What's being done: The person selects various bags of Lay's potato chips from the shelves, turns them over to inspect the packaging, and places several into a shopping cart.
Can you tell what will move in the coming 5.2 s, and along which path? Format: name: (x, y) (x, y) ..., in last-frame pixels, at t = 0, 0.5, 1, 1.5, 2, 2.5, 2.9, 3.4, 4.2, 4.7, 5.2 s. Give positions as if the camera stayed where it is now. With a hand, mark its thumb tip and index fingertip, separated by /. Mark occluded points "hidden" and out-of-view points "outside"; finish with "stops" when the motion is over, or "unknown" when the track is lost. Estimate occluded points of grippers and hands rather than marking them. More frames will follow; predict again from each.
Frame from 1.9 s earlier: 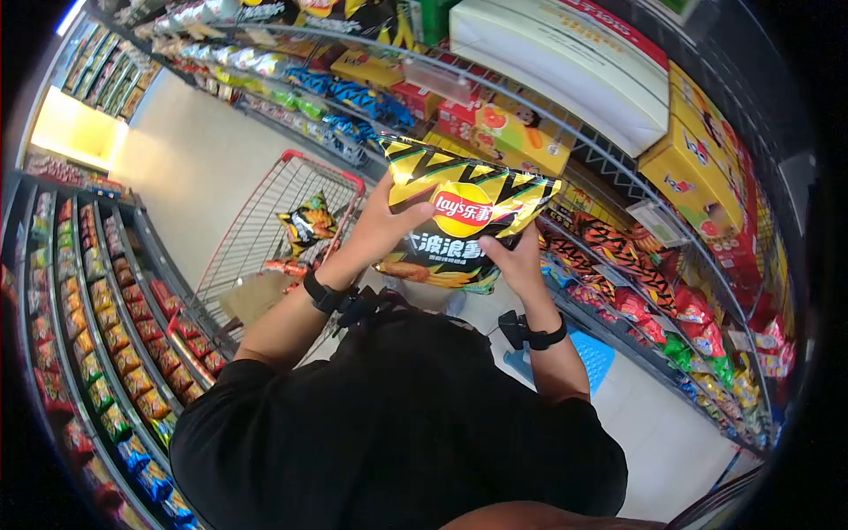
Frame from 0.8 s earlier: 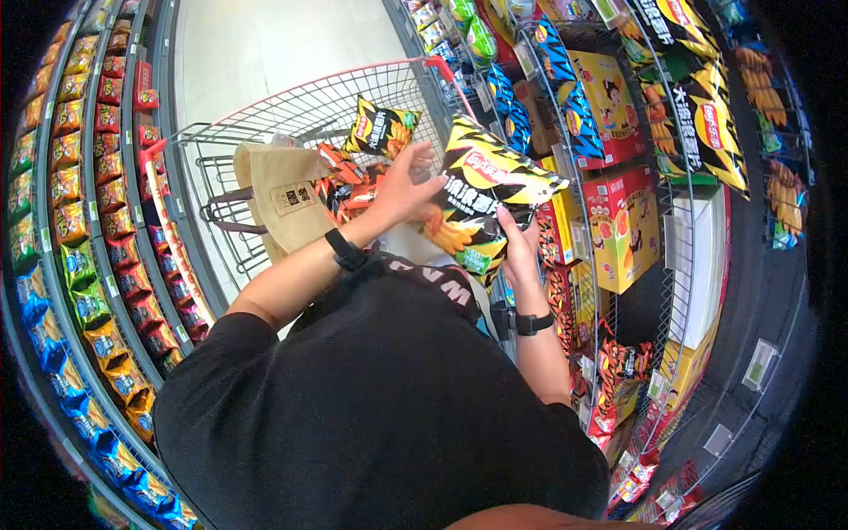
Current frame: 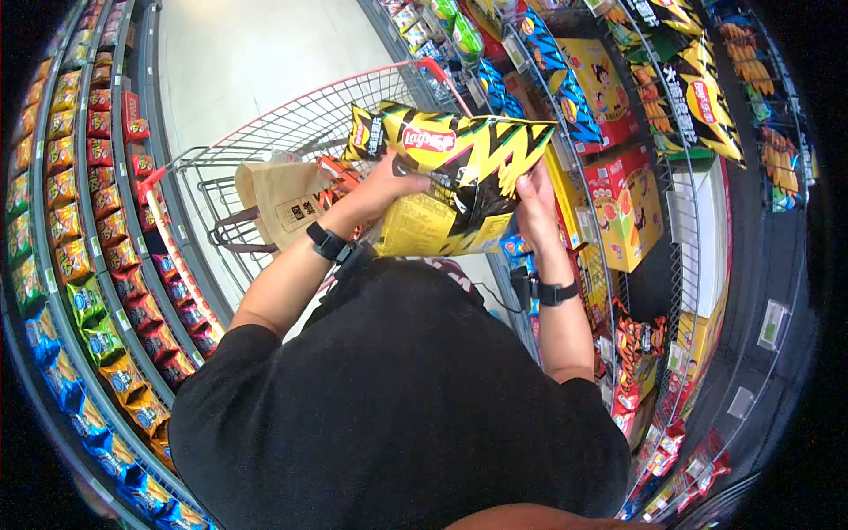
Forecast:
yellow and black Lay's chip bag: (457, 179) (461, 175) (434, 192) (432, 194) (382, 142) (403, 154) stops
left hand: (428, 182)/(432, 153) (432, 194)/(411, 147) (410, 172)/(404, 163) (407, 160)/(407, 161) (387, 140)/(357, 122) (415, 223)/(419, 214) (413, 289)/(409, 285) (436, 325)/(439, 318) (489, 296)/(489, 293) (662, 109)/(657, 89) (699, 70)/(688, 45)
right hand: (521, 176)/(523, 143) (487, 175)/(491, 158) (472, 192)/(466, 176) (467, 191)/(465, 184) (481, 207)/(474, 197) (581, 353)/(585, 328) (610, 529)/outside outside outside outside outside

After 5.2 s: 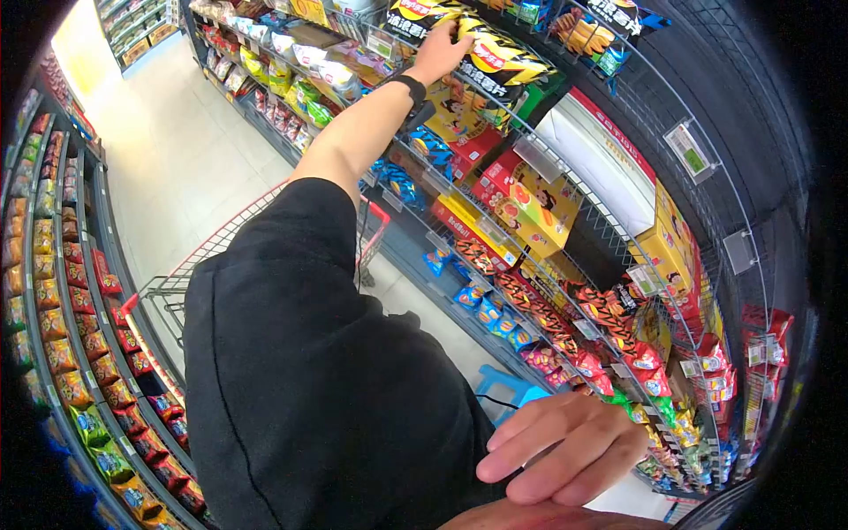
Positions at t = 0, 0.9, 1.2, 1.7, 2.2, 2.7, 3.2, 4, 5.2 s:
yellow and black Lay's chip bag: (498, 64) (586, 118) (633, 272) (543, 336) (501, 373) (515, 368) (531, 350) (540, 381) (479, 348)
left hand: (471, 38)/(459, 28) (570, 72)/(556, 59) (632, 216)/(623, 194) (536, 305)/(536, 298) (506, 352)/(499, 354) (508, 357)/(506, 331) (522, 372)/(526, 333) (530, 389)/(540, 355) (492, 339)/(487, 339)
right hand: (579, 509)/(555, 494) (580, 321)/(602, 289) (566, 312)/(591, 279) (569, 352)/(553, 336) (521, 389)/(504, 378) (534, 383)/(524, 374) (535, 389)/(555, 366) (559, 409)/(568, 394) (519, 360)/(503, 354)

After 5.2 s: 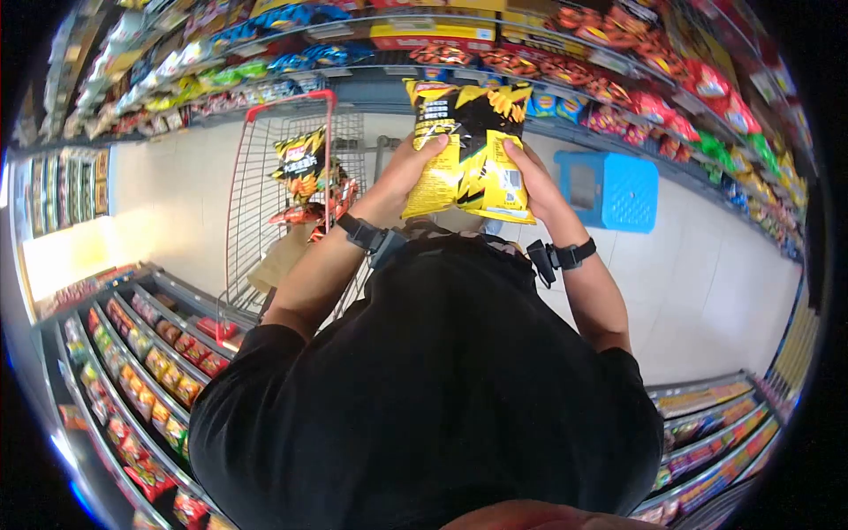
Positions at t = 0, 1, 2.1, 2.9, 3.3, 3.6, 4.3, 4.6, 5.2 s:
yellow and black Lay's chip bag: (468, 150) (270, 133) (291, 138) stops
orange and black Lay's chip bag: (590, 24) (590, 24) (590, 24) (569, 11) (426, 26) (349, 96) (298, 100) (266, 136) (306, 107)
left hand: (444, 136)/(452, 137) (244, 140)/(234, 134) (393, 109)/(399, 96) (436, 105)/(439, 93) (381, 76)/(351, 34) (312, 99)/(304, 74) (263, 144)/(255, 133) (241, 142)/(237, 136) (268, 122)/(276, 112)
right hand: (507, 141)/(493, 142) (345, 122)/(350, 120) (529, 68)/(532, 53) (592, 13)/(593, 9) (459, 7)/(458, 1) (343, 38)/(344, 25) (267, 106)/(273, 92) (237, 131)/(237, 111) (278, 91)/(284, 95)

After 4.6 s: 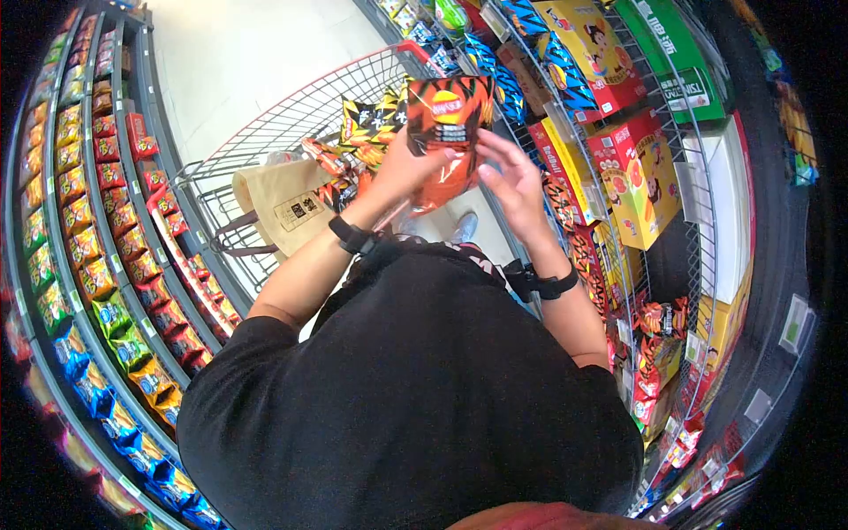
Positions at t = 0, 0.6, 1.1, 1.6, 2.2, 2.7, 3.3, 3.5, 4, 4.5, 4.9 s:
orange and black Lay's chip bag: (444, 139) (489, 160) (463, 155) (410, 159) (295, 183) (323, 172) stops
blue and black Lay's chip bag: (564, 73) (564, 73) (564, 73) (564, 73) (564, 73) (564, 73) (567, 78) (570, 79) (540, 151) (525, 221) (554, 288)
left hand: (456, 157)/(445, 126) (486, 169)/(484, 150) (458, 157)/(460, 152) (392, 164)/(397, 157) (303, 198)/(276, 189) (358, 187)/(355, 180) (368, 184)/(365, 174) (368, 181)/(367, 172) (457, 166)/(462, 131) (517, 221)/(521, 185) (555, 286)/(557, 251)
right hand: (484, 166)/(492, 130) (522, 159)/(511, 154) (488, 164)/(476, 163) (426, 162)/(416, 161) (459, 148)/(450, 144) (577, 104)/(600, 94) (587, 99)/(591, 94) (591, 102)/(593, 94) (576, 170)/(579, 164) (557, 237)/(564, 217) (573, 293)/(573, 275)

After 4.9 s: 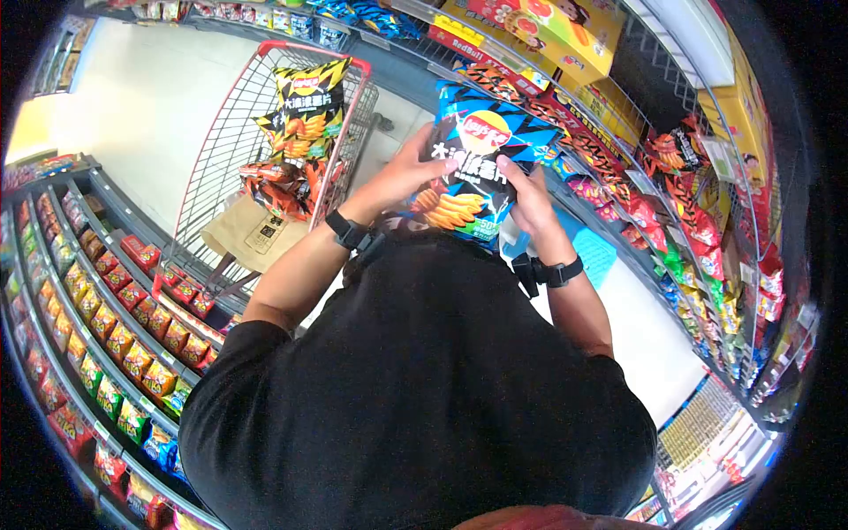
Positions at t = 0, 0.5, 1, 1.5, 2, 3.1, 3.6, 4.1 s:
blue and black Lay's chip bag: (477, 166) (543, 209) (569, 197) (568, 231) (524, 222) (276, 186) (271, 174) (271, 174)
left hand: (459, 161)/(455, 125) (533, 216)/(519, 187) (567, 231)/(554, 186) (561, 223)/(552, 213) (514, 215)/(511, 207) (258, 184)/(270, 183) (409, 196)/(422, 168) (517, 227)/(514, 214)
right hand: (500, 158)/(499, 139) (563, 224)/(548, 208) (581, 255)/(586, 218) (583, 250)/(565, 232) (545, 235)/(527, 222) (386, 183)/(381, 179) (455, 56)/(448, 56) (505, 74)/(509, 65)

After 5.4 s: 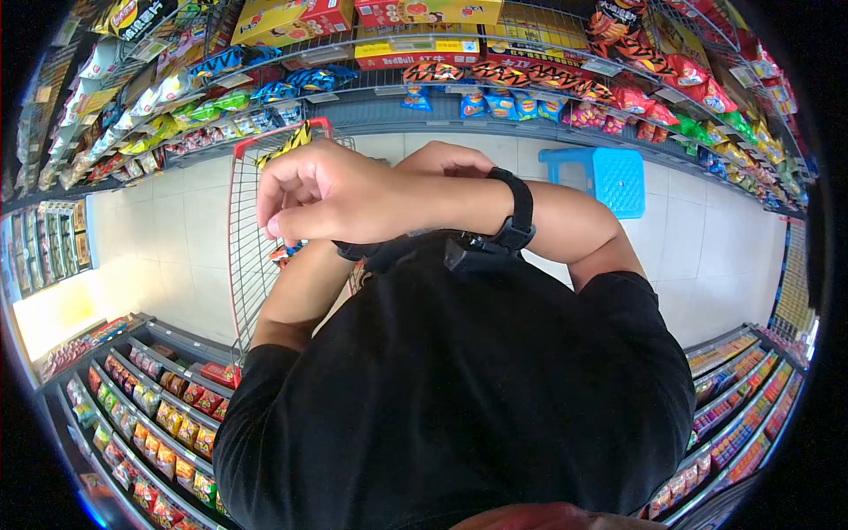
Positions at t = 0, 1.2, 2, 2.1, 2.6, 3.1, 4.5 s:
left hand: (477, 185)/(491, 184) (295, 49)/(310, 43) (310, 43)/(327, 35) (294, 44)/(317, 35) (361, 66)/(389, 61) (407, 162)/(409, 158) (334, 72)/(334, 76)
right hand: (275, 234)/(270, 229) (340, 206)/(325, 171) (343, 229)/(322, 202) (351, 229)/(328, 199) (443, 190)/(422, 173) unknown

